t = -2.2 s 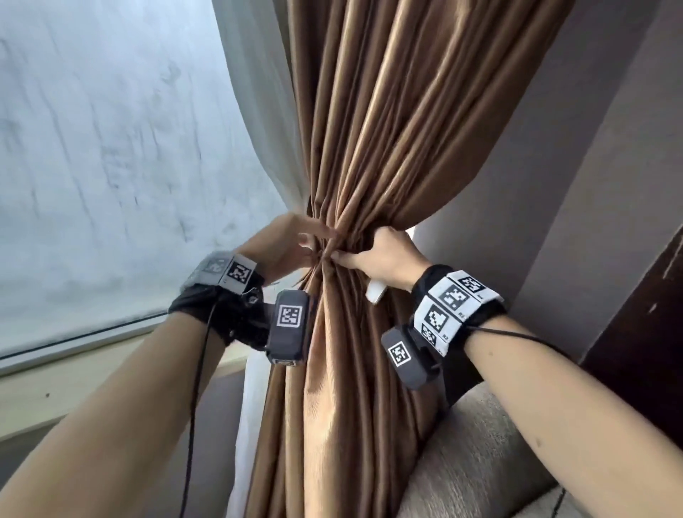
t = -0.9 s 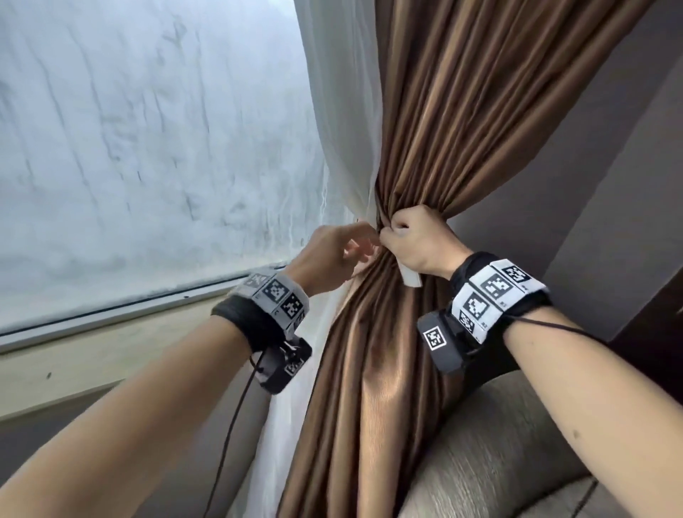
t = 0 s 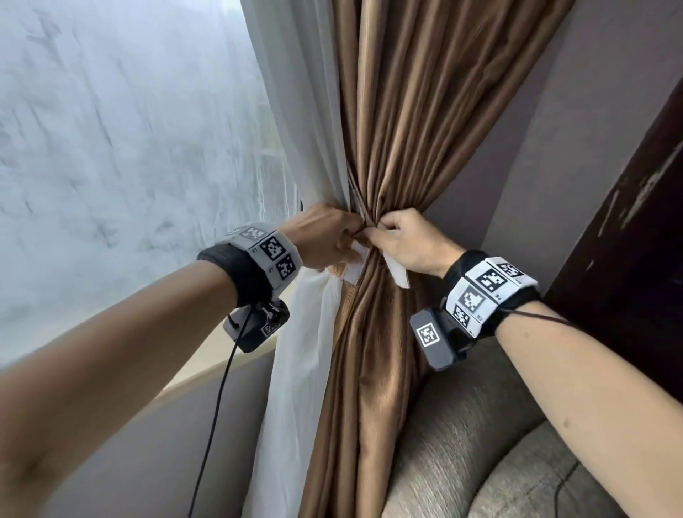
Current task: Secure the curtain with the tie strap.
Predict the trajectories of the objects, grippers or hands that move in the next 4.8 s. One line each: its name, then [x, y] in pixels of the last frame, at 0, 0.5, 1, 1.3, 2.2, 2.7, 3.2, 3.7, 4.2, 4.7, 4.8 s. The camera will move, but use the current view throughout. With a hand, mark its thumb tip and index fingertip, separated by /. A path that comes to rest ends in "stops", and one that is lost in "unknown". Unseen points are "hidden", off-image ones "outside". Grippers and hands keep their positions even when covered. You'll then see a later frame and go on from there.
brown and white curtain bundle: [384, 198] [384, 199] [383, 199] [383, 200] [369, 199] [366, 197] [354, 200] [358, 202] [353, 203] [343, 197] [340, 199]
brown tie strap with white ends: [391, 265] [383, 259] [378, 261] [376, 258] [353, 254] [352, 255] [352, 236] [359, 233] [358, 232] [352, 230] [347, 230]
left hand: [358, 253]/[347, 237] [360, 255]/[341, 254] [364, 258]/[351, 240] [363, 242]/[346, 233] [342, 226]/[339, 232] [357, 229]/[340, 238] [344, 216]/[331, 224] [345, 218]/[333, 228] [333, 221]/[321, 221] [327, 212]/[315, 225] [316, 218]/[313, 226]
right hand: [363, 229]/[384, 244] [381, 251]/[381, 233] [378, 247]/[373, 240] [370, 243]/[369, 237] [342, 235]/[358, 230] [344, 233]/[367, 224] [351, 244]/[371, 240] [352, 254]/[358, 255] [338, 269]/[339, 278] [321, 280]/[316, 272] [321, 288]/[318, 277]

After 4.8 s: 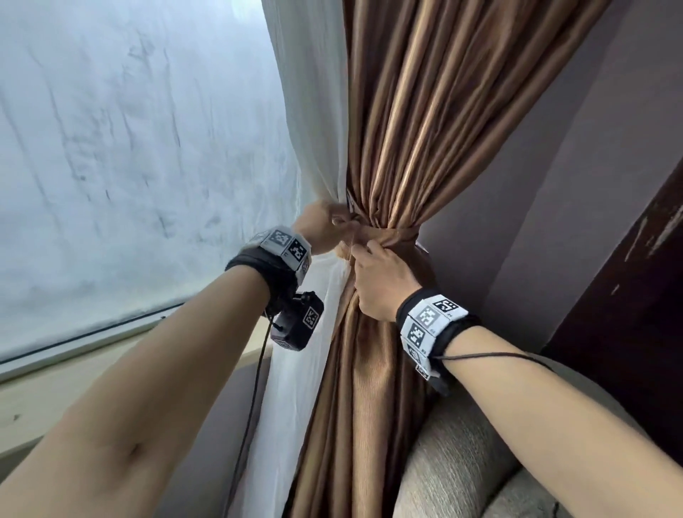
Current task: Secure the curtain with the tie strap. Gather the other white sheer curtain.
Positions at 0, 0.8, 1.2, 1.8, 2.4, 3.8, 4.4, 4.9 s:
brown and white curtain bundle: [384, 205] [276, 330] hidden hidden hidden hidden hidden hidden
left hand: [357, 222]/[353, 229] outside unknown
right hand: [356, 286]/[353, 277] outside unknown

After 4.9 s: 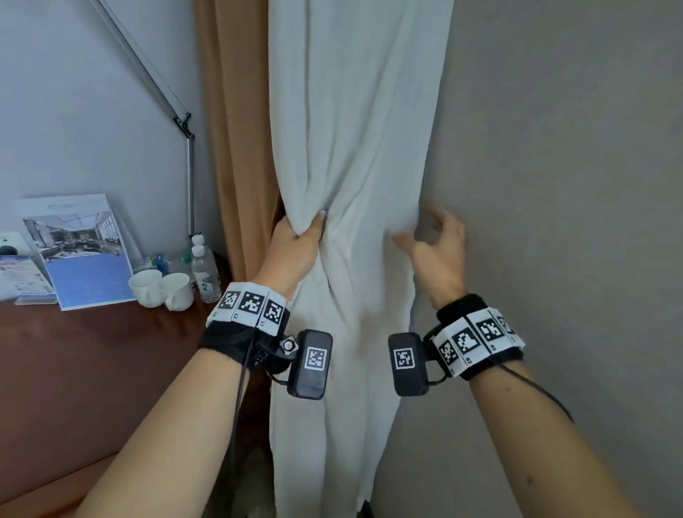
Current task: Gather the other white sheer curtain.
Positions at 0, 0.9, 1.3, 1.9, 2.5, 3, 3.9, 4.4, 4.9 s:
white sheer curtain: [341, 224] [313, 249] [315, 249] [305, 246] [325, 239] [315, 242] [317, 246] [406, 229] [380, 230]
brown curtain: [245, 182] [245, 182] [245, 182] [245, 182] [245, 182] [245, 182] [245, 182] [245, 182] [267, 202]
left hand: [321, 208]/[322, 198] [295, 269]/[300, 246] [341, 277]/[321, 235] [303, 257]/[292, 230] [337, 268]/[332, 247] [341, 280]/[332, 243] [321, 285]/[316, 261] [383, 310]/[357, 274] [295, 239]/[299, 235]
right hand: [390, 230]/[429, 207] [370, 233]/[422, 212] [345, 243]/[343, 251] [350, 249]/[379, 218] [341, 253]/[328, 236] [340, 247]/[331, 249] [339, 210]/[348, 202] [377, 259]/[379, 256] [347, 263]/[355, 255]

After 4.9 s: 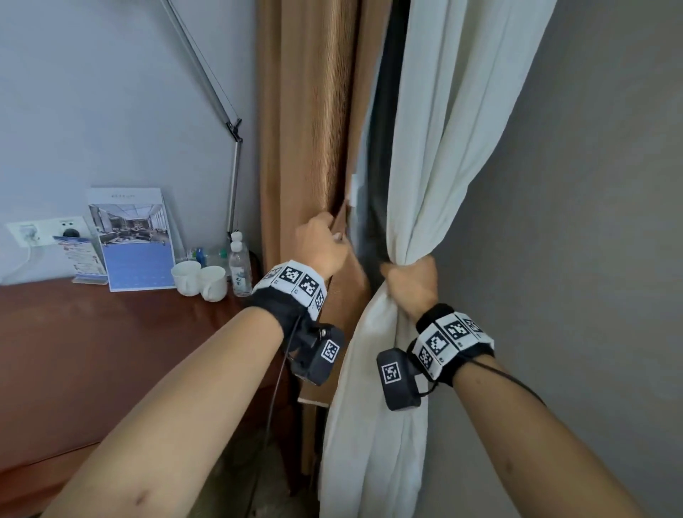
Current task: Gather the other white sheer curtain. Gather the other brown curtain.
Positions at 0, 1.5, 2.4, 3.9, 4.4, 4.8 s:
white sheer curtain: [414, 237] [308, 224] [372, 213] [426, 195] stops
brown curtain: [309, 203] [251, 182] [287, 191] [302, 149] stops
left hand: [333, 239]/[337, 236] [320, 230]/[286, 212] [367, 277]/[368, 255] [353, 243]/[373, 236] [374, 216]/[368, 218] [372, 243]/[377, 238]
right hand: [380, 266]/[388, 259] [347, 241]/[350, 233] [314, 221]/[345, 217] [379, 207]/[388, 202] [377, 188]/[397, 194] [384, 209]/[387, 205]

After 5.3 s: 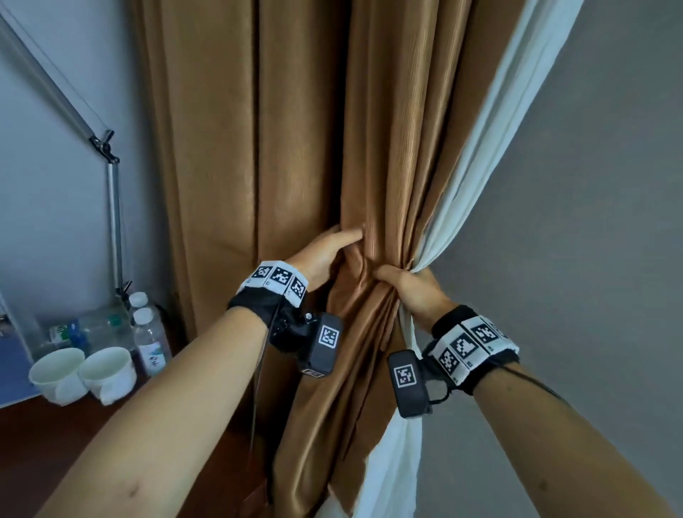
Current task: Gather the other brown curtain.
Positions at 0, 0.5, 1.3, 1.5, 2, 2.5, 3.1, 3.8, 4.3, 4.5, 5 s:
white sheer curtain: [432, 244] [437, 236] [446, 242] [442, 239] [426, 230] [393, 234] [411, 226] [396, 220] [398, 228] [390, 223] [401, 220]
brown curtain: [315, 214] [318, 218] [327, 211] [328, 210] [304, 210] [284, 215] [292, 205] [288, 191] [294, 194] [281, 192] [284, 189]
left hand: [368, 230]/[368, 234] [384, 281]/[380, 282] [330, 197]/[316, 205] [347, 207]/[358, 218] [366, 264]/[361, 245] [335, 292]/[346, 276] [315, 233]/[285, 209] [329, 232]/[319, 218] [349, 297]/[363, 253] [351, 323]/[361, 283] [320, 206]/[287, 178]
right hand: [372, 271]/[378, 249] [381, 236]/[385, 230] [378, 279]/[383, 252] [370, 271]/[380, 247] [372, 254]/[374, 239] [332, 246]/[350, 245] [376, 251]/[388, 244] [349, 242]/[363, 231] [324, 253]/[333, 241] [334, 244]/[353, 242] [357, 244]/[376, 242]

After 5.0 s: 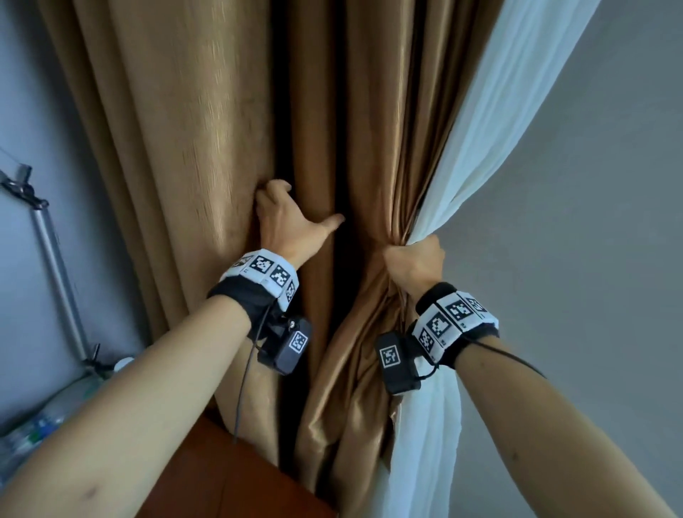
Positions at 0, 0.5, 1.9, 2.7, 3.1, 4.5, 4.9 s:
white sheer curtain: [432, 214] [440, 217] [440, 216] [429, 220] [417, 215] [411, 215] [424, 214]
brown curtain: [293, 203] [297, 209] [291, 207] [290, 201] [282, 203] [274, 202] [286, 206]
left hand: [339, 214]/[290, 190] [383, 233]/[363, 233] [272, 203]/[166, 193] [364, 233]/[355, 239] [357, 285]/[368, 258] [353, 297]/[366, 257] [272, 211]/[262, 195]
right hand: [391, 249]/[406, 242] [387, 256]/[387, 234] [395, 235]/[412, 235] [360, 244]/[363, 228] [355, 240]/[373, 234] [349, 236]/[380, 230] [379, 234]/[392, 231]

